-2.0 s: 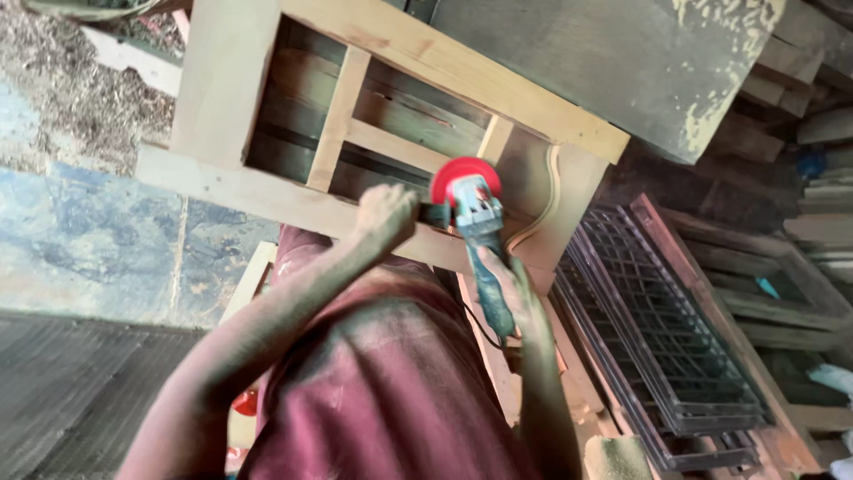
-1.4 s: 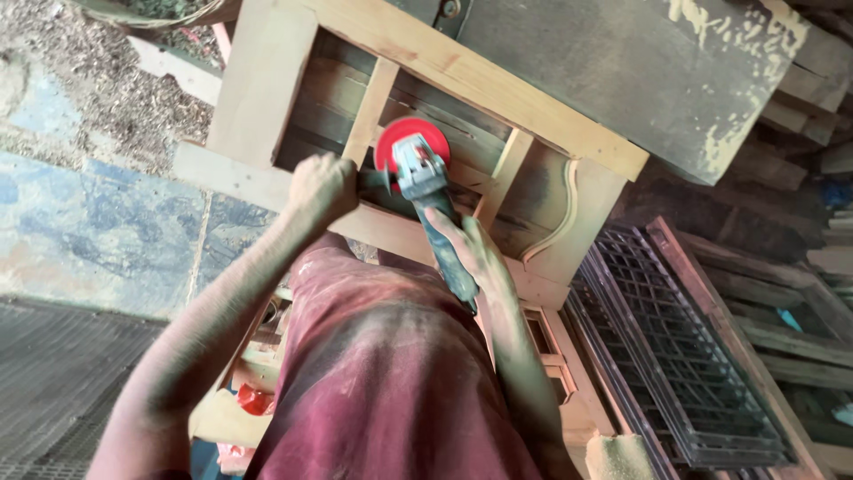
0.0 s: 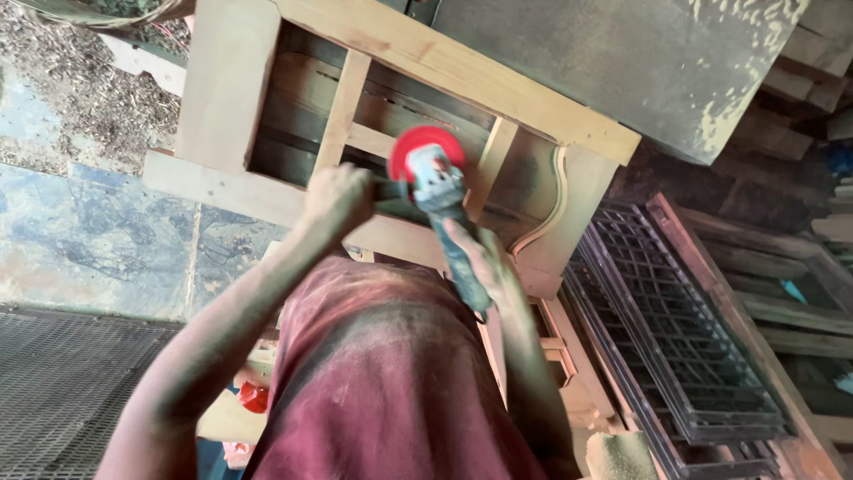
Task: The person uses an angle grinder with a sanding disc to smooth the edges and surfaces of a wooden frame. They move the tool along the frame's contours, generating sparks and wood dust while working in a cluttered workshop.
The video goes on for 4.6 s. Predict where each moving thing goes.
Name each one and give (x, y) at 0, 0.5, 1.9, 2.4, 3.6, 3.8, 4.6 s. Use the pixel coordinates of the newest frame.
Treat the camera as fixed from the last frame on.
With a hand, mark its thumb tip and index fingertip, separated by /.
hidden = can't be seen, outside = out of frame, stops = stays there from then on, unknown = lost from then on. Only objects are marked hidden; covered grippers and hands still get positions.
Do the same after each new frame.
angle grinder with red disc: (441, 197) (489, 223) (513, 231) (527, 208) (533, 205) stops
left hand: (370, 187)/(361, 193) (417, 207)/(414, 212) (446, 206)/(443, 204) (461, 180)/(454, 182) (465, 165)/(457, 164) (463, 163)/(457, 162) (466, 173)/(457, 176)
right hand: (451, 224)/(450, 249) (496, 246)/(486, 262) (524, 254)/(507, 271) (541, 236)/(522, 256) (554, 226)/(527, 248) stops

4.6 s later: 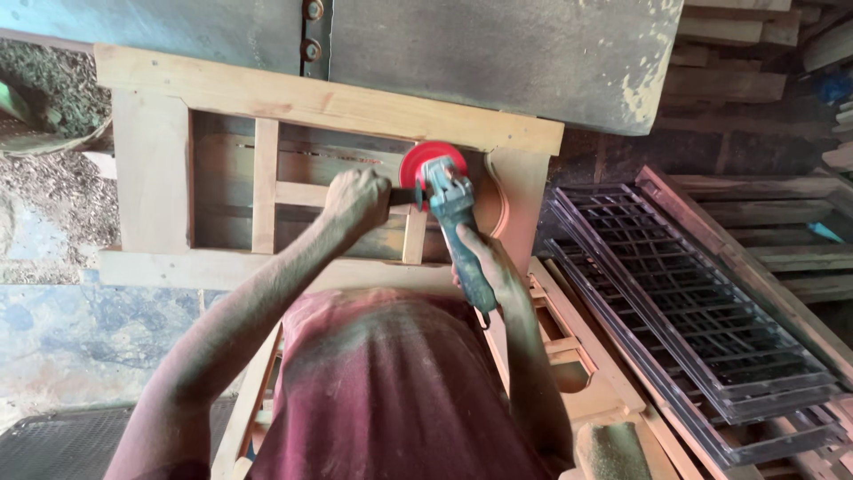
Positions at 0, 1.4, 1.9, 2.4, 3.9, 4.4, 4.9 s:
angle grinder with red disc: (452, 208) (454, 208) (460, 196) (450, 221) (447, 261) (443, 279) (448, 203)
left hand: (381, 199)/(375, 203) (388, 206)/(380, 211) (390, 192)/(383, 197) (379, 210)/(373, 213) (378, 247)/(372, 248) (377, 268)/(372, 271) (375, 195)/(371, 192)
right hand: (464, 231)/(456, 254) (468, 228)/(460, 250) (472, 220)/(464, 248) (464, 236)/(455, 262) (457, 285)/(449, 303) (454, 302)/(446, 319) (459, 225)/(449, 252)

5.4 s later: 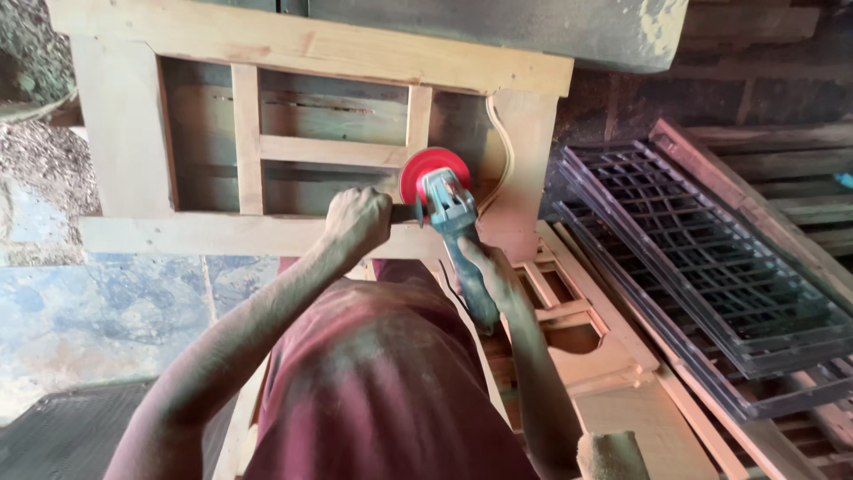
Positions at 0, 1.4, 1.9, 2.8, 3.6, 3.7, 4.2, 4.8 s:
angle grinder with red disc: (453, 220) (436, 253) (443, 254) (431, 299) (426, 302) (419, 299) (442, 291) (438, 292)
left hand: (380, 208)/(374, 210) (365, 255)/(364, 254) (374, 242)/(375, 245) (366, 284)/(365, 280) (365, 281)/(363, 276) (355, 280)/(352, 271) (376, 273)/(373, 269) (375, 279)/(368, 273)
right hand: (462, 235)/(455, 259) (448, 278)/(441, 293) (452, 278)/(443, 295) (436, 323)/(426, 338) (428, 329)/(416, 336) (421, 326)/(409, 330) (444, 316)/(433, 325) (445, 315)/(434, 321)

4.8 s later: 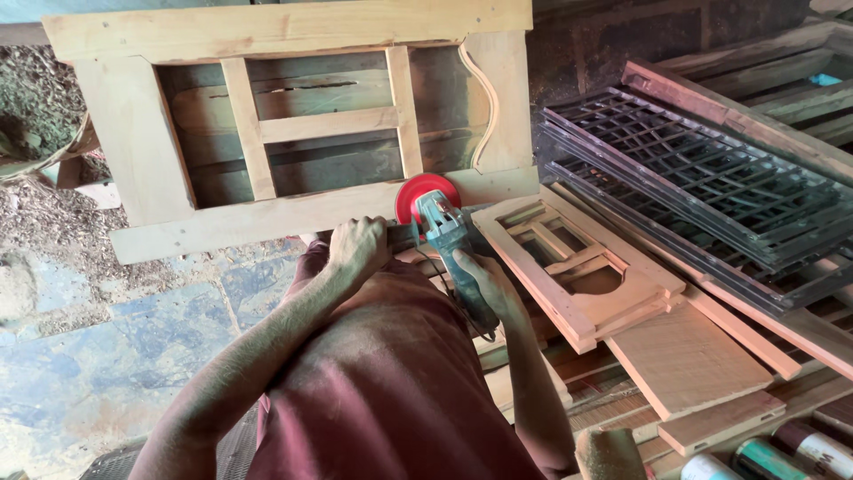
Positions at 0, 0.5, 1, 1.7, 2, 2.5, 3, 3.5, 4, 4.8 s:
angle grinder with red disc: (446, 236) (443, 232) (434, 217) (429, 173) (419, 155) (411, 112) (408, 117) (405, 118) (410, 116) (416, 125)
left hand: (385, 239)/(376, 236) (382, 232)/(372, 231) (379, 222)/(363, 218) (362, 171)/(357, 174) (352, 159)/(350, 158) (340, 123)/(336, 123) (343, 111)/(337, 114) (339, 114)/(337, 120) (342, 114)/(340, 118) (349, 118)/(346, 124)
right hand: (458, 252)/(449, 265) (453, 246)/(446, 265) (447, 232)/(441, 256) (439, 181)/(436, 215) (433, 162)/(433, 197) (422, 127)/(420, 164) (419, 144)/(417, 158) (403, 160)/(412, 168) (407, 169)/(416, 170) (409, 166)/(423, 163)

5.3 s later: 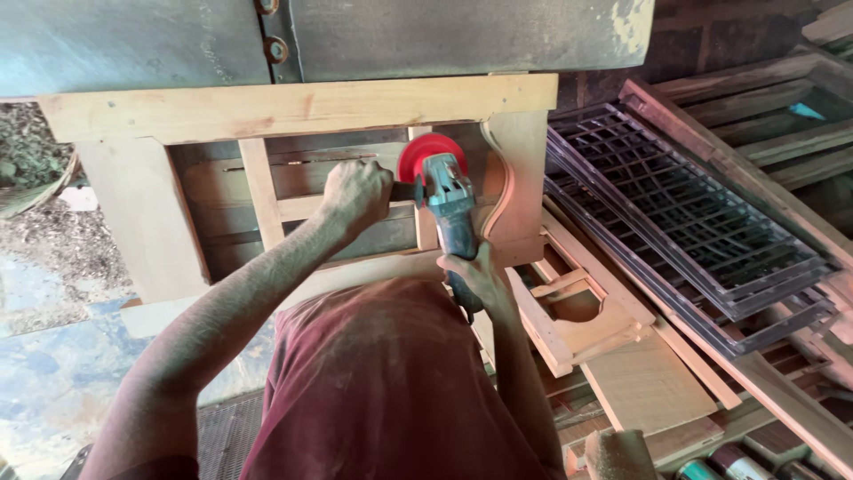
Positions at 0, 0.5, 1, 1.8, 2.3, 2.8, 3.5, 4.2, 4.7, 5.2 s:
angle grinder with red disc: (450, 204) (448, 192) (457, 211) (461, 239) (454, 214) (461, 255) (461, 216) (457, 277) (448, 240) (447, 225)
left hand: (379, 188)/(374, 192) (378, 173)/(372, 172) (386, 187)/(380, 186) (390, 222)/(381, 221) (380, 195)/(373, 190) (388, 243)/(383, 240) (386, 205)/(380, 198) (388, 268)/(384, 262) (384, 219)/(380, 210) (378, 203)/(377, 191)
right hand: (441, 257)/(447, 254) (445, 247)/(451, 245) (447, 263)/(453, 262) (455, 291)/(459, 283) (452, 267)/(456, 265) (457, 313)/(458, 301) (465, 279)/(466, 270) (455, 331)/(458, 321) (446, 298)/(449, 291) (445, 284)/(447, 277)

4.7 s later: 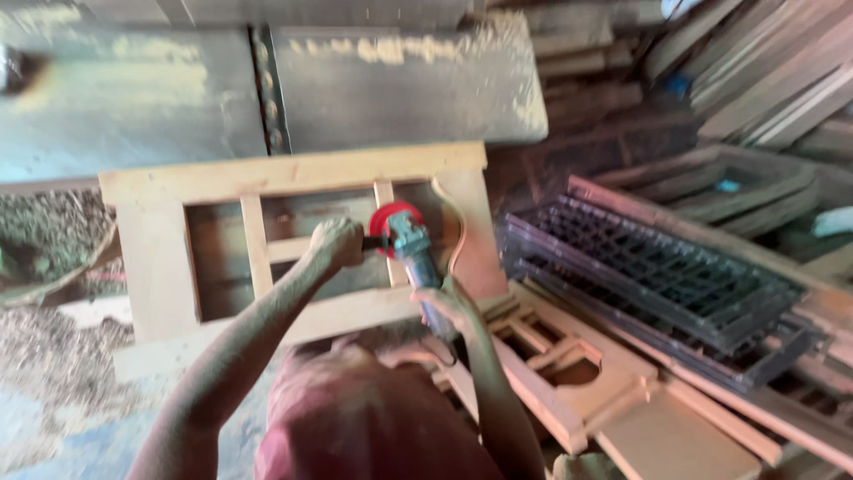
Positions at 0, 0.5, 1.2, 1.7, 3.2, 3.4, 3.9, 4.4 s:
angle grinder with red disc: (412, 253) (407, 239) (416, 254) (426, 279) (442, 297) (440, 294) (437, 283) (433, 268)
left hand: (358, 251)/(354, 245) (350, 236)/(349, 230) (355, 256)/(354, 251) (366, 274)/(364, 274) (383, 307)/(377, 302) (384, 304)/(377, 298) (377, 293)/(374, 287) (374, 273)/(373, 271)
right hand: (414, 296)/(419, 296) (409, 280)/(414, 280) (418, 298)/(424, 297) (430, 320)/(440, 320) (447, 341)/(454, 339) (446, 338)/(455, 334) (443, 324)/(446, 322) (440, 312)/(446, 301)

